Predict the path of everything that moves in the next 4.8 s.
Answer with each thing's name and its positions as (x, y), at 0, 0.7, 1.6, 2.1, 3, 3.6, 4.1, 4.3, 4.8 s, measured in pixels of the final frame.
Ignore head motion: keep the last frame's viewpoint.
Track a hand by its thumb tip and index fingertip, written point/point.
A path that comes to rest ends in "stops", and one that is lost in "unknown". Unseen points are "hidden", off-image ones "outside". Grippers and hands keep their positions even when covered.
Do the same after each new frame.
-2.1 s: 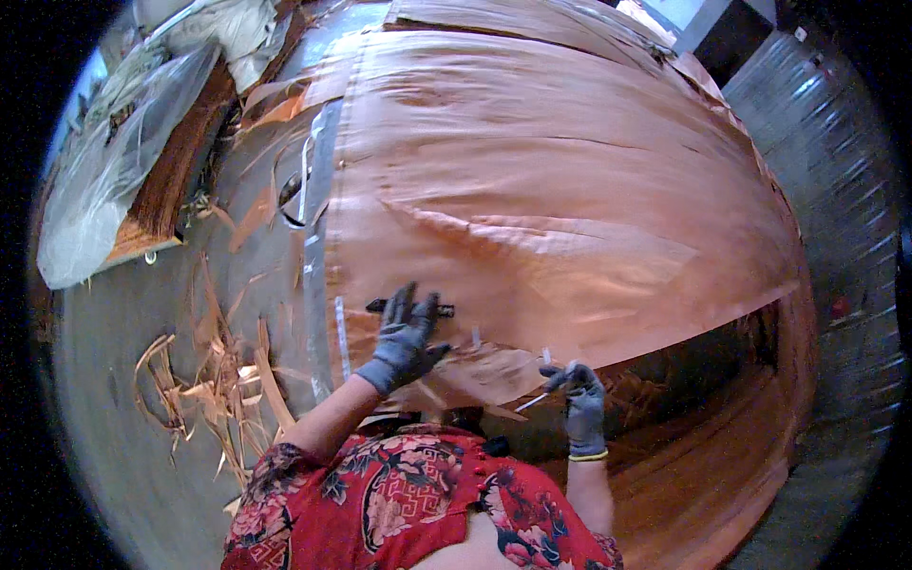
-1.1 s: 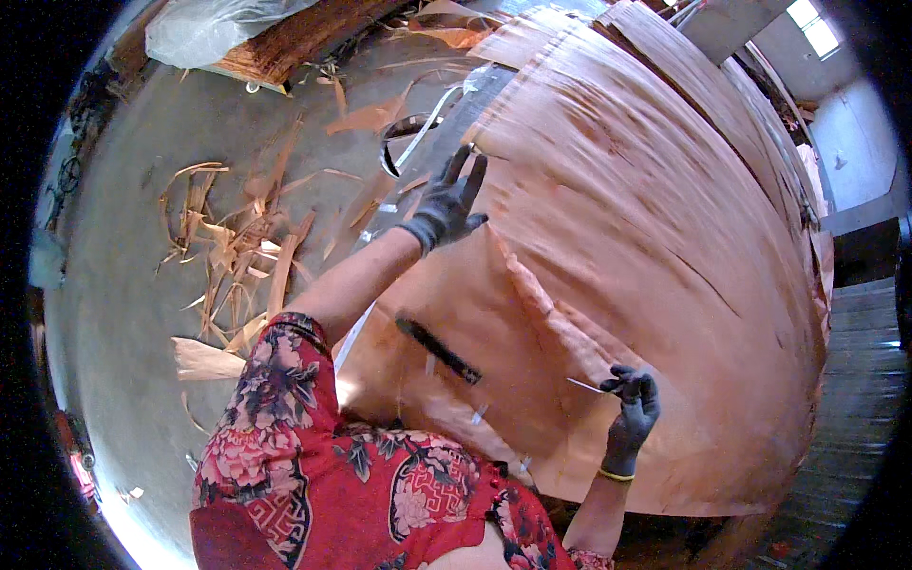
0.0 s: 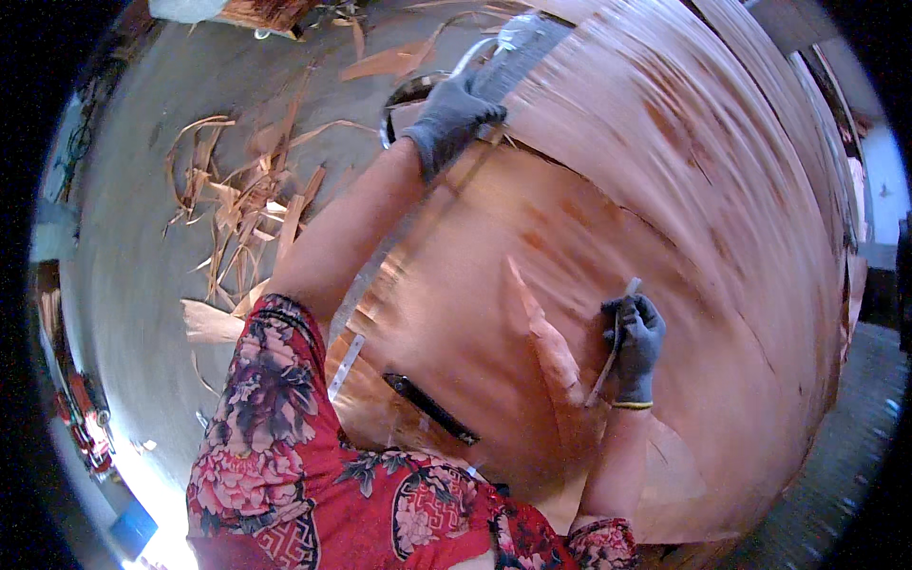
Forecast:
white tape strip: (614, 342) (607, 270) (666, 311) (690, 330) (705, 340) (702, 347) (684, 313) (655, 407) (612, 492)
large cracked veneer sheet: (656, 249) (670, 272) stops
left hand: (506, 111)/(498, 92) (510, 126)/(491, 69) (572, 212)/(594, 200) (610, 218)/(651, 183) (696, 289)/(739, 275) (700, 296)/(730, 295) (687, 278)/(702, 275) (687, 325)/(716, 318) (626, 427)/(660, 414)
right hand: (628, 295)/(615, 303) (616, 219)/(606, 228) (593, 217)/(594, 230) (696, 313)/(686, 315) (714, 293)/(707, 307) (709, 299)/(704, 310) (683, 323)/(676, 328) (654, 415)/(649, 406) (605, 498)/(601, 495)

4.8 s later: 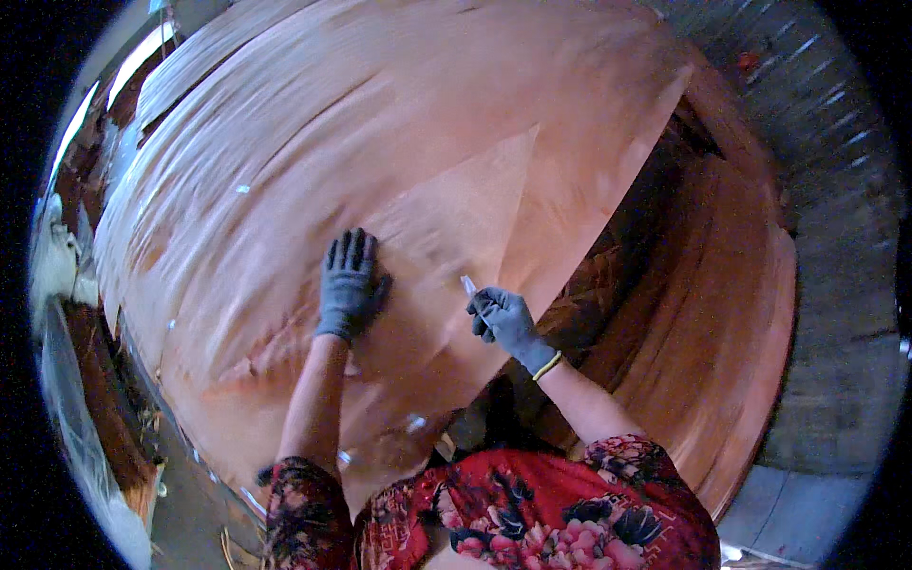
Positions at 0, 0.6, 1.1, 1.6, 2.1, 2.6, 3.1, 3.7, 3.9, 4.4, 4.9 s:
white tape strip: (472, 292) (616, 254) (599, 141) (510, 92) (411, 72) (419, 74) (488, 32) (494, 44) (499, 41) (512, 34) (525, 27)
left hand: (384, 277)/(370, 237) (371, 280)/(361, 242) (398, 240)/(367, 218) (383, 185)/(348, 158) (398, 111)/(380, 104) (410, 111)/(407, 95) (401, 116)/(401, 98) (483, 62)/(479, 37) (491, 59)/(494, 38) (494, 68)/(493, 63) (499, 63)/(501, 55)
right hand: (480, 301)/(473, 308) (607, 254)/(599, 261) (597, 153)/(591, 160) (512, 109)/(512, 119) (416, 86)/(431, 98) (415, 93)/(422, 96) (484, 50)/(490, 64) (489, 56)/(505, 60) (491, 59)/(504, 60) (505, 63)/(508, 66) (525, 40)/(534, 46)

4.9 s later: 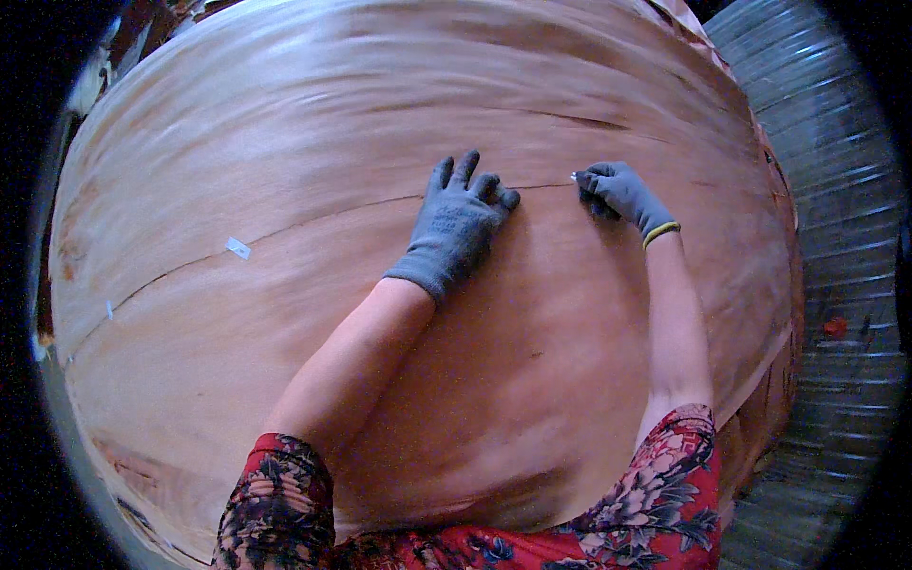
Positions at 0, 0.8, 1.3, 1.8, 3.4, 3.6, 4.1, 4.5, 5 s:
black utility knife: (123, 523) (123, 523) (123, 523) (123, 523) (116, 507) (116, 505) (120, 510) hidden hidden
left hand: (495, 211)/(511, 195) (481, 217)/(498, 198) (292, 533)/(244, 532) (320, 536)/(278, 520) outside outside (141, 530)/(144, 528) (114, 494)/(116, 489) (69, 400)/(72, 402)
right hand: (578, 177)/(585, 195) (562, 207)/(576, 220) (527, 282)/(541, 279) (453, 392)/(457, 392) (130, 501)/(125, 495) (128, 499)/(123, 496) (136, 509)/(139, 506) (76, 442)/(76, 435) (57, 366)/(58, 354)

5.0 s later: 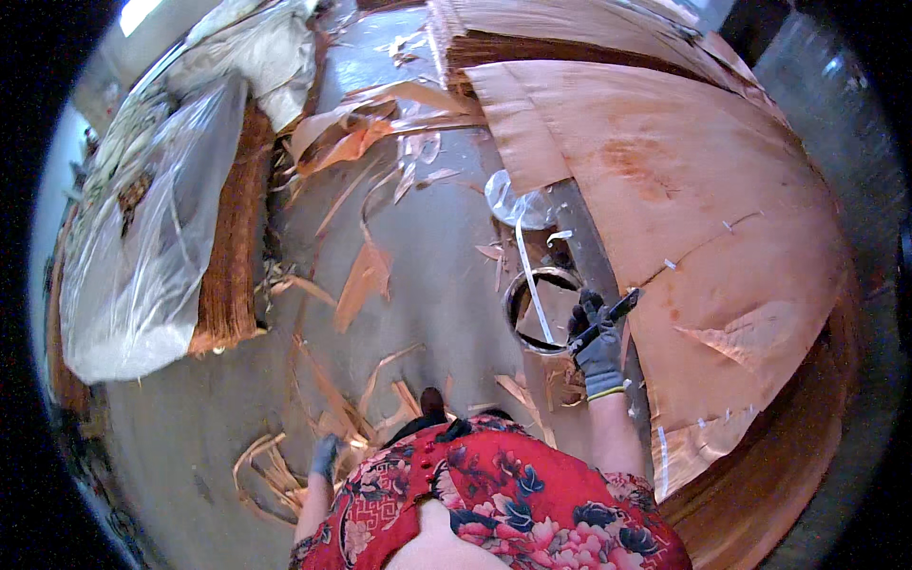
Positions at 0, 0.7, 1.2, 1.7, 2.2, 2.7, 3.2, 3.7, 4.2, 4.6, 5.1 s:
black utility knife: (604, 321) (609, 224) (640, 221) (599, 196) (606, 278) (656, 329) (715, 319) (778, 301) (809, 292) (718, 330) (646, 338)
large cracked veneer sheet: (698, 214) (698, 214) (698, 214) (698, 214) (691, 227) (699, 239) (720, 222) (757, 205) (773, 205) (713, 225) (676, 231)
left hand: (335, 433)/(339, 435) (453, 162)/(458, 162) (490, 120)/(491, 122) (486, 96)/(484, 107) (541, 160)/(572, 133) (589, 169)/(611, 170) (619, 143)/(631, 143) (664, 112)/(665, 111) (690, 90)/(690, 88) (630, 131)/(644, 137) (574, 176)/(588, 181)
right hand: (605, 305)/(595, 293) (615, 231)/(606, 222) (656, 229)/(646, 223) (600, 208)/(601, 210) (615, 295)/(612, 288) (654, 330)/(656, 324) (706, 310)/(710, 305) (772, 283)/(779, 278) (806, 265)/(809, 266) (696, 315)/(699, 325) (628, 333)/(634, 336)

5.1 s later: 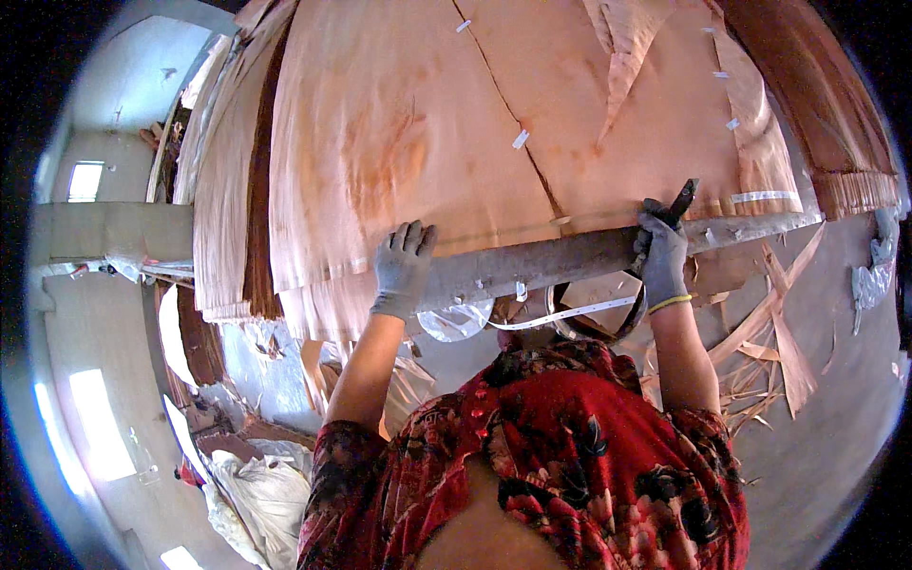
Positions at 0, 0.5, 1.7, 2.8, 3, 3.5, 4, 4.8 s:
black utility knife: (671, 217) (597, 239) (569, 249) (561, 241) (583, 232) (698, 221) (765, 193) (754, 388)
large cracked veneer sheet: (477, 78) (482, 91) (496, 91) (468, 35) (476, 35) outside outside (474, 102)
smaller veneer sheet: hidden hidden hidden (638, 179) (651, 173) (672, 111) (688, 95) (792, 136)
left hand: (424, 251)/(431, 231) (426, 256)/(434, 234) (529, 222)/(536, 193) (475, 171)/(486, 140) (472, 163)/(483, 133) (387, 122)/(388, 97) (379, 163)/(381, 146) (540, 237)/(534, 198)
right hand: (643, 213)/(647, 204) (579, 233)/(572, 228) (563, 252)/(564, 220) (575, 247)/(575, 217) (590, 243)/(595, 215) (689, 206)/(687, 215) (766, 176)/(758, 178) (758, 369)/(757, 360)

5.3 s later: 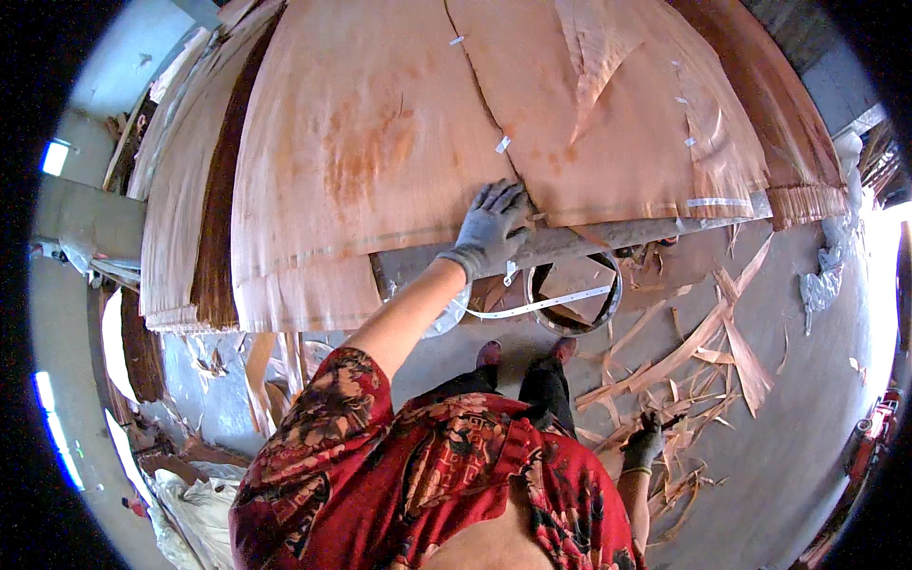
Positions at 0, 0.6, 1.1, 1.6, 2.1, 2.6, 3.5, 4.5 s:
black utility knife: (656, 429) (660, 425) (608, 462) (584, 479) (708, 443) (727, 379) (720, 326) (724, 379)
large cracked veneer sheet: (463, 85) (479, 72) (475, 34) (506, 34) stops
left hand: (522, 233)/(523, 195) (496, 151)/(482, 132) (479, 136)/(461, 110) (583, 137)/(564, 96) (536, 167)/(526, 134) (548, 149)/(541, 117) unknown
right hand: (651, 419)/(651, 412) (663, 412)/(658, 410) (610, 455)/(604, 453) (590, 473)/(587, 472) (708, 435)/(706, 433) (731, 366)/(726, 365) (726, 320)/(723, 321) (734, 369)/(732, 374)

